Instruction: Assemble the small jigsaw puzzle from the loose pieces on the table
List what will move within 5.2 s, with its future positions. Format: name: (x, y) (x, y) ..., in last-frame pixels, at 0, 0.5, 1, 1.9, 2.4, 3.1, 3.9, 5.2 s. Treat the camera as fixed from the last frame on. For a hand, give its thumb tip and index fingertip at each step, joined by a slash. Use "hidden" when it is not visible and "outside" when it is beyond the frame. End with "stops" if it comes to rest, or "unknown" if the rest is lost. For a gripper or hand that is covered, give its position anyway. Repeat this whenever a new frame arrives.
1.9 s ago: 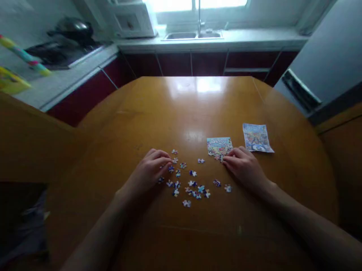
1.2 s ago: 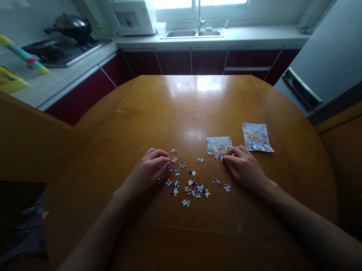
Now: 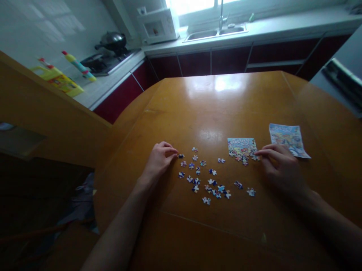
pale pink multicolored jigsaw piece: (195, 149) (195, 149) (195, 149) (194, 152) (229, 159) (233, 155) stops
left hand: (179, 154)/(178, 154) (181, 156)/(182, 156) (191, 154)/(195, 150) (193, 154)/(192, 153) (228, 161)/(228, 159) (232, 158)/(235, 155) (222, 151)/(233, 153) (180, 146)/(186, 145)
right hand: (261, 156)/(255, 156) (263, 154)/(258, 156) (263, 155)/(257, 156) (277, 152)/(269, 154) (282, 154)/(274, 156) (280, 154)/(271, 156) (276, 154)/(269, 156) (277, 152)/(269, 153)

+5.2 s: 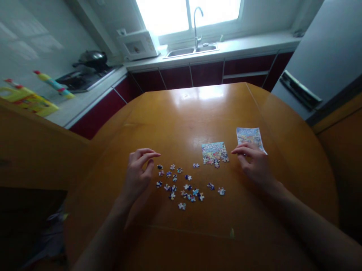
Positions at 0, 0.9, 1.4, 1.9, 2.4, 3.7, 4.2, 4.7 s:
left hand: (153, 158)/(159, 156) (168, 181)/(168, 182) (162, 182)/(164, 182) (153, 181)/(153, 181) (157, 179)/(157, 179) (157, 173)/(160, 173) (158, 172)/(160, 172) (154, 165)/(158, 165)
right hand: (238, 153)/(232, 156) (241, 153)/(235, 154) (240, 154)/(235, 154) (240, 155)/(235, 154) (240, 154)/(236, 154) (227, 193)/(223, 192) (224, 190)/(220, 193) (207, 170)/(205, 172)

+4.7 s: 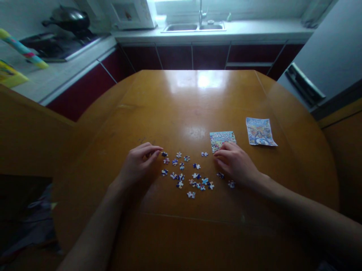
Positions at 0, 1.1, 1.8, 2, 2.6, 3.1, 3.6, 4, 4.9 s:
light multicolored jigsaw piece: (179, 154) (179, 154) (179, 154) (179, 154) (179, 154) (179, 155) (208, 152) (233, 147) (230, 148)
left hand: (160, 151)/(163, 151) (160, 153)/(164, 152) (161, 153)/(165, 152) (161, 153)/(165, 152) (158, 150)/(162, 149) (179, 156)/(180, 154) (208, 150)/(204, 151) (233, 145)/(230, 146) (224, 149)/(231, 149)
right hand: (217, 158)/(214, 161) (190, 158)/(188, 159) (189, 159)/(189, 161) (191, 158)/(187, 162) (226, 170)/(223, 169) (231, 169)/(227, 169) (250, 147)/(245, 149) (246, 145)/(243, 148) (247, 146)/(241, 147)

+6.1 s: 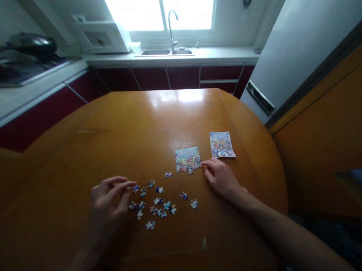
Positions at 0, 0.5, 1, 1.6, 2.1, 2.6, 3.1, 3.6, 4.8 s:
blue-green multicolored jigsaw piece: (151, 184) (151, 184) (151, 184) (151, 184) (151, 184) (152, 186) (188, 187) (201, 170) (201, 170)
right hand: (206, 168)/(201, 167) (204, 169)/(198, 168) (211, 163)/(206, 162) (211, 162)/(208, 157) (209, 163)/(207, 156) (204, 169)/(200, 166) (195, 197)/(187, 197) (204, 170)/(201, 174) (211, 165)/(201, 167)

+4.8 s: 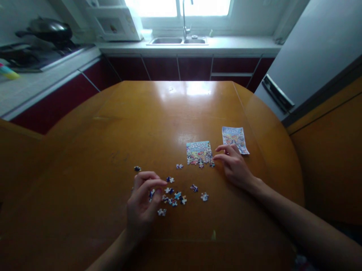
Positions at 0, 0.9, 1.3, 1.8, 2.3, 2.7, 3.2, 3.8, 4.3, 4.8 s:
left hand: (159, 188)/(166, 186) (164, 186)/(169, 185) (161, 183)/(167, 183) (158, 183)/(164, 182) (159, 183)/(165, 182) (157, 181)/(162, 180) (152, 178)/(155, 175) (143, 172)/(146, 170) (129, 170)/(132, 168) (144, 178)/(145, 176)
right hand: (223, 160)/(212, 161) (220, 162)/(209, 164) (223, 160)/(213, 162) (222, 162)/(211, 163) (218, 162)/(210, 165) (220, 163)/(211, 165) (222, 159)/(215, 160) (211, 184)/(204, 186) (206, 199)/(205, 200) (208, 198)/(202, 197)

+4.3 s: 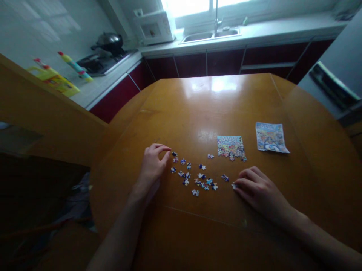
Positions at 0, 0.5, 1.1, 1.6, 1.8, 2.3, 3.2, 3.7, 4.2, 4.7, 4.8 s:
pink and purple jigsaw piece: (175, 160) (175, 160) (175, 160) (175, 160) (175, 160) (176, 160) (200, 166) (212, 167) stops
left hand: (169, 151)/(171, 151) (179, 161)/(180, 159) (170, 155)/(173, 154) (173, 160)/(174, 159) (176, 161)/(176, 159) (177, 161)/(175, 159) (198, 167)/(198, 166) (211, 170)/(212, 167) (172, 153)/(172, 151) (172, 158)/(172, 156) (172, 165)/(171, 163)
right hand: (237, 187)/(236, 188) (239, 186)/(234, 185) (245, 179)/(240, 178) (245, 178)/(242, 177) (246, 177)/(242, 176) (260, 162)/(256, 163) (254, 165)/(251, 167) (254, 167)/(250, 169) stops

